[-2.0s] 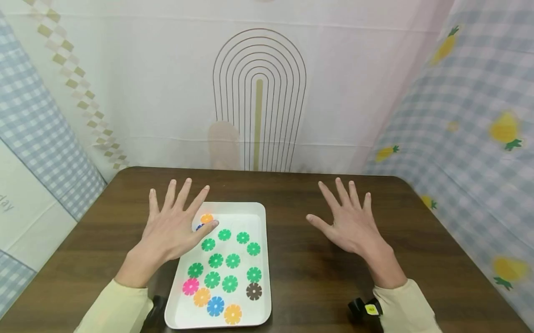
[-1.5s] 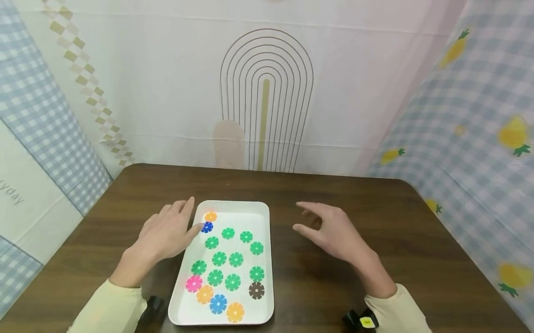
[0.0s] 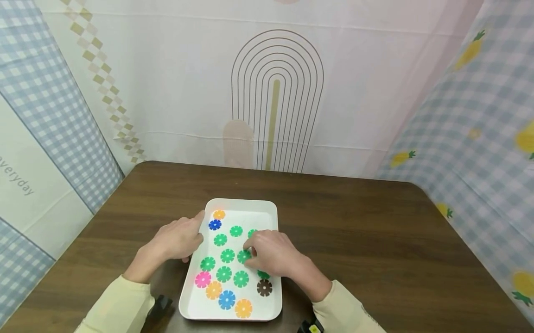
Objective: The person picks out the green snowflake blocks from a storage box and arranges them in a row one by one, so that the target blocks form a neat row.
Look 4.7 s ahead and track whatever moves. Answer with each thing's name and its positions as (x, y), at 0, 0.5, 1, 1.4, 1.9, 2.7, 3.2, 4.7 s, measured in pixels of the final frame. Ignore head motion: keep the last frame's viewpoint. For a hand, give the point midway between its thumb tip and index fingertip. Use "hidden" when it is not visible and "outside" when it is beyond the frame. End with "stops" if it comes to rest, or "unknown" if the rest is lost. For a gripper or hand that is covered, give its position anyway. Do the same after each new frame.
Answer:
green snowflake block: (244, 256) (244, 258) (242, 258) (241, 259) (238, 260) (236, 254) (246, 232) (289, 226)
right hand: (247, 259) (246, 258) (245, 257) (245, 258) (241, 259) (240, 253) (251, 231) (294, 227)

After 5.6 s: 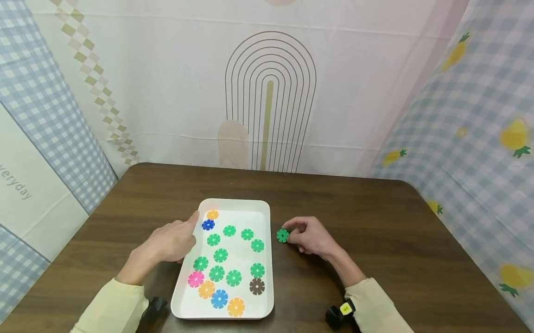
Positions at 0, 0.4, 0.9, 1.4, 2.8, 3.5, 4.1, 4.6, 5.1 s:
right hand: (287, 235) (287, 236) (288, 237) (290, 237) (261, 264) stops

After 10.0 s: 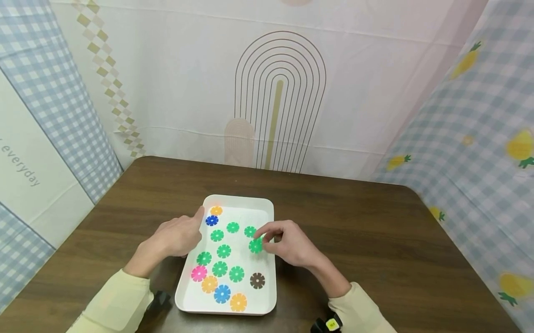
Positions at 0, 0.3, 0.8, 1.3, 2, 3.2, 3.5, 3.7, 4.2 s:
green snowflake block: (255, 246) (260, 241) (268, 230) (280, 224) (296, 229) (302, 239) stops
right hand: (262, 243) (265, 238) (275, 228) (285, 222) (303, 226) (308, 236) stops

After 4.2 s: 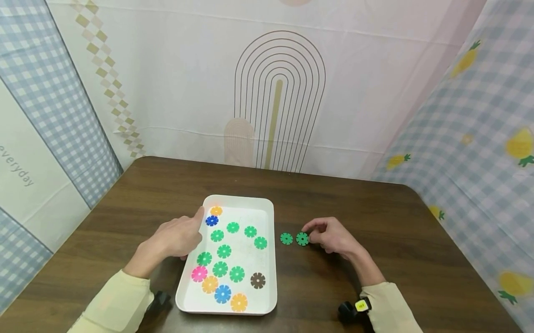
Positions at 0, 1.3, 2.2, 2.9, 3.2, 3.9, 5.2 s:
right hand: (309, 235) (261, 238) (242, 262) (239, 272) stops

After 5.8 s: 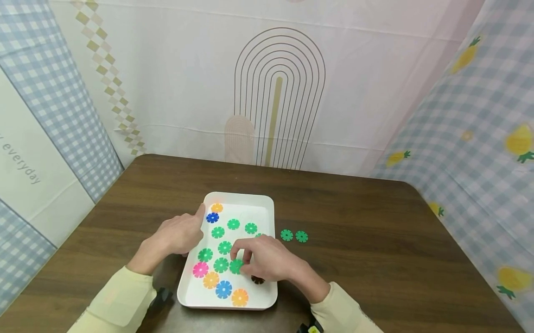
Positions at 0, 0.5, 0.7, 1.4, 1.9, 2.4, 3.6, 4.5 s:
green snowflake block: (236, 266) (235, 263) (234, 261) (236, 252) (240, 245) (261, 222) (307, 224) (313, 228)
right hand: (238, 267) (239, 261) (239, 259) (240, 252) (245, 244) (266, 222) (311, 224) (317, 228)

